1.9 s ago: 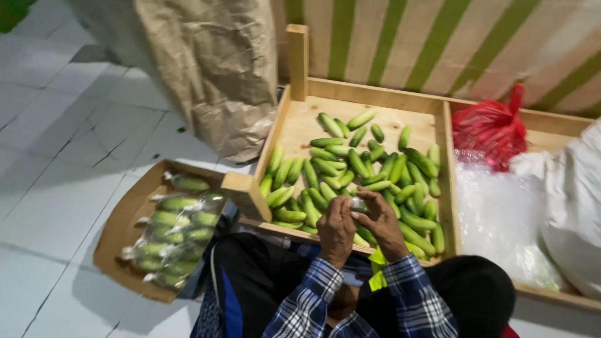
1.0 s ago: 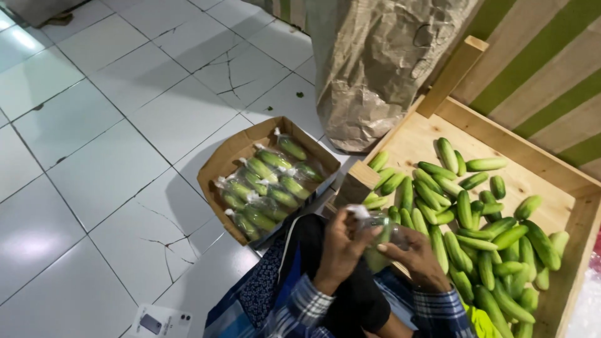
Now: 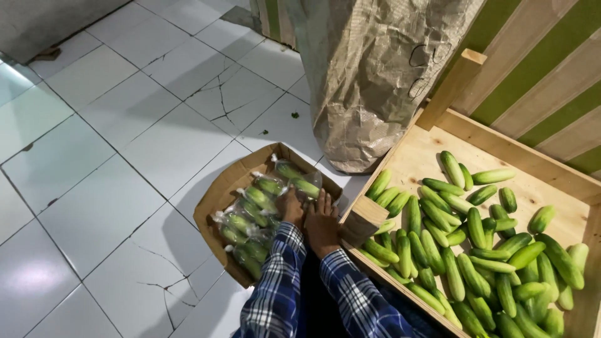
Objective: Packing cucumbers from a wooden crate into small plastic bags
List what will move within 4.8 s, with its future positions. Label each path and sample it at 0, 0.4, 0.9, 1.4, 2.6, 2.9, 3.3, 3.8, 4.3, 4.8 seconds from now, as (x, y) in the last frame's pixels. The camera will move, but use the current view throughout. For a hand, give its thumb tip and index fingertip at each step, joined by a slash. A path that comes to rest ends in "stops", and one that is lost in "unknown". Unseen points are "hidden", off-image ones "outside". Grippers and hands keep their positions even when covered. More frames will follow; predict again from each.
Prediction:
cucumber in knotted plastic bag: (304, 188) (310, 193) (315, 194) (313, 196) (335, 212) stops
large green cucumber: hidden hidden hidden hidden hidden hidden hidden (466, 269) (501, 281) (517, 313)
left hand: (291, 189)/(295, 195) (307, 189)/(299, 191) (305, 195)/(306, 191) (306, 199)/(307, 193) (436, 262)/(453, 254) (433, 266)/(445, 253) (432, 265)/(447, 251) (457, 281)/(476, 261) (511, 293)/(506, 262) (516, 289)/(532, 289)
right hand: (310, 213)/(310, 203) (313, 217)/(312, 210) (311, 216)/(312, 205) (313, 218)/(312, 206) (440, 266)/(439, 255) (440, 262)/(441, 253) (439, 263)/(444, 253) (468, 282)/(466, 274) (518, 335)/(523, 305) outside/(489, 337)

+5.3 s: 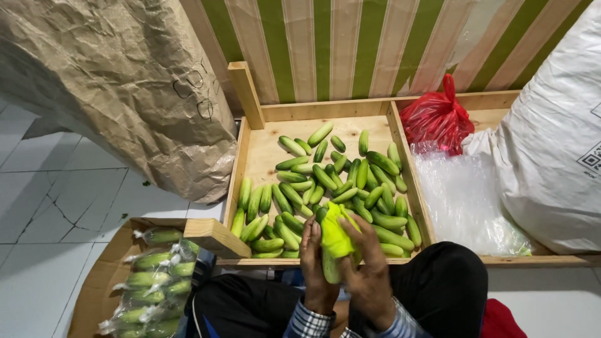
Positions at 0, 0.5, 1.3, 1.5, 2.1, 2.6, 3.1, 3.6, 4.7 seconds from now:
neon yellow cloth: (336, 231) (326, 230) (317, 243) (315, 266) (320, 269) (324, 230) (318, 207) (317, 251) (305, 261)
large green cucumber: (329, 249) (334, 264) (314, 231) (319, 231) (323, 232) (320, 243) (333, 245) (327, 254) (315, 230)
left hand: (314, 228)/(319, 214) (330, 238)/(330, 225) (308, 221)/(300, 201) (307, 224)/(310, 205) (312, 231)/(313, 210) (315, 235)/(307, 213) (312, 230)/(320, 223) (310, 233)/(317, 219) (309, 231)/(315, 220)
right hand: (343, 253)/(341, 221) (336, 238)/(326, 222) (341, 273)/(325, 241) (326, 294)/(322, 269) (329, 296)/(326, 271) (342, 252)/(338, 226) (337, 208)/(329, 193) (329, 270)/(334, 234) (313, 289)/(315, 264)

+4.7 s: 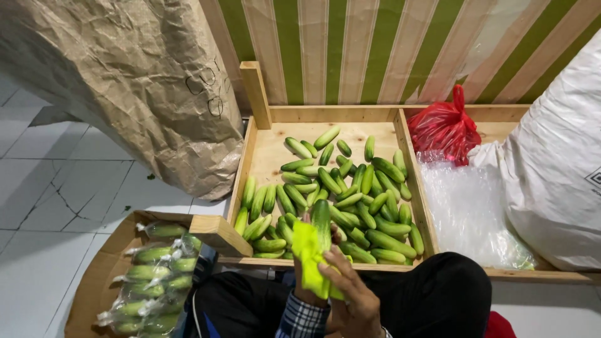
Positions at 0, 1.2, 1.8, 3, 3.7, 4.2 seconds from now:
neon yellow cloth: (312, 260) (308, 270) (315, 262) (362, 260) (353, 270) (354, 271)
left hand: (315, 231)/(321, 220) (309, 216)/(328, 206) (315, 223)/(330, 208) (312, 221)/(312, 206) (314, 217)/(311, 200) (314, 211)/(311, 195)
right hand: (318, 288)/(321, 263) (335, 283)/(319, 264) (332, 280)/(319, 256) (367, 268)/(372, 251) (355, 238)/(367, 239) (437, 199)/(448, 191)

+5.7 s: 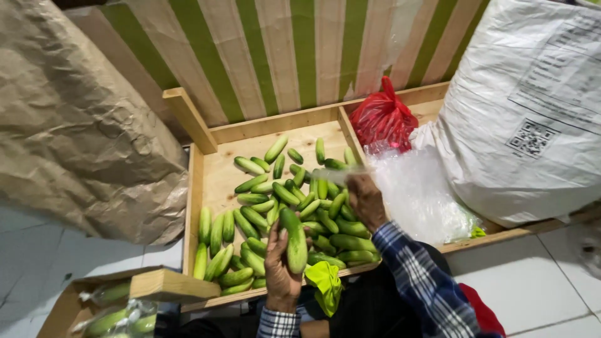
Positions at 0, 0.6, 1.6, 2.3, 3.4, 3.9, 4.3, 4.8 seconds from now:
large green cucumber: (294, 240) (284, 242) (314, 235) (312, 219) (308, 223) (302, 223) (276, 234) (280, 240)
small clear plastic bag: (338, 176) (298, 197) (293, 211) (288, 216) (293, 245) (290, 246) (280, 246) (280, 249)
small clear plastic bag: (355, 173) (326, 169) (341, 200) stops
left hand: (285, 231)/(283, 214) (275, 235)/(274, 217) (280, 230)/(261, 221) (266, 238)/(269, 229) (278, 239)/(274, 231) (271, 232)/(272, 228) (261, 226)/(268, 224) (260, 229)/(266, 227)
right hand: (350, 180)/(349, 179) (318, 228)/(309, 217) (295, 232)/(302, 218) (295, 226)/(297, 216) (286, 231)/(297, 200) (301, 218)/(301, 190) (270, 245)/(266, 219) (282, 248)/(270, 222)

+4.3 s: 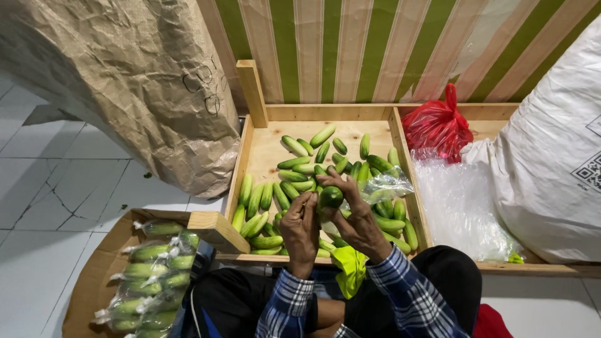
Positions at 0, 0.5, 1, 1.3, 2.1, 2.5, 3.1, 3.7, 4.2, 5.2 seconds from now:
large green cucumber: (330, 200) (329, 209) (326, 232) (326, 239) (326, 246) (329, 248) (327, 249) (319, 240) (323, 242) (331, 233)
small clear plastic bag: (328, 214) (327, 216) (326, 220) (325, 226) (328, 235) (332, 237) (329, 237) (326, 227) (326, 230) (332, 226)
left hand: (312, 194)/(318, 194) (311, 195)/(316, 196) (314, 192)/(318, 195) (311, 194)/(315, 199) (319, 207)/(322, 208) (318, 211)/(324, 209) (312, 212)/(321, 210) (303, 212)/(314, 209) (313, 218)/(313, 213) (333, 208)/(329, 203)
right hand: (322, 209)/(323, 185) (331, 215)/(325, 189) (342, 225)/(323, 204) (331, 222)/(330, 216) (346, 220)/(350, 219) (348, 228)/(348, 225) (350, 234)/(339, 227) (353, 224)/(350, 187) (343, 212)/(337, 206) (342, 206)/(336, 198)

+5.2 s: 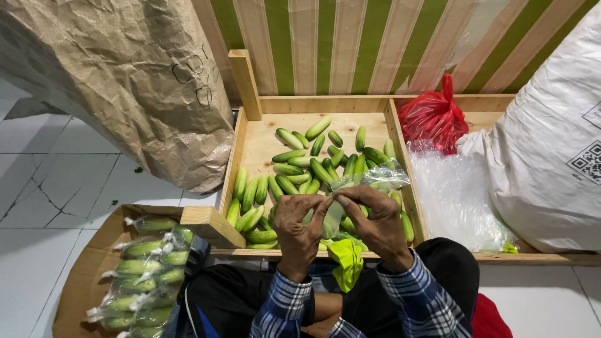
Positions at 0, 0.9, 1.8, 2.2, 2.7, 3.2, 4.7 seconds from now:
large green cucumber: (330, 225) (325, 231) (335, 229) (333, 236) (344, 240) (343, 233) (337, 246)
small clear plastic bag: (331, 218) (327, 224) (336, 222) (335, 230) (342, 228) (343, 224) (338, 241)
left hand: (331, 199)/(327, 195) (343, 208)/(336, 205) (341, 202)/(341, 198) (343, 212)/(341, 206) (338, 230)/(332, 197) (344, 215)/(347, 206) (349, 222)/(334, 206)
right hand: (340, 197)/(334, 189) (334, 214)/(342, 194) (345, 203)/(346, 200) (344, 215)/(348, 200) (349, 208)/(351, 205) (354, 210)/(353, 203) (347, 221)/(344, 221)

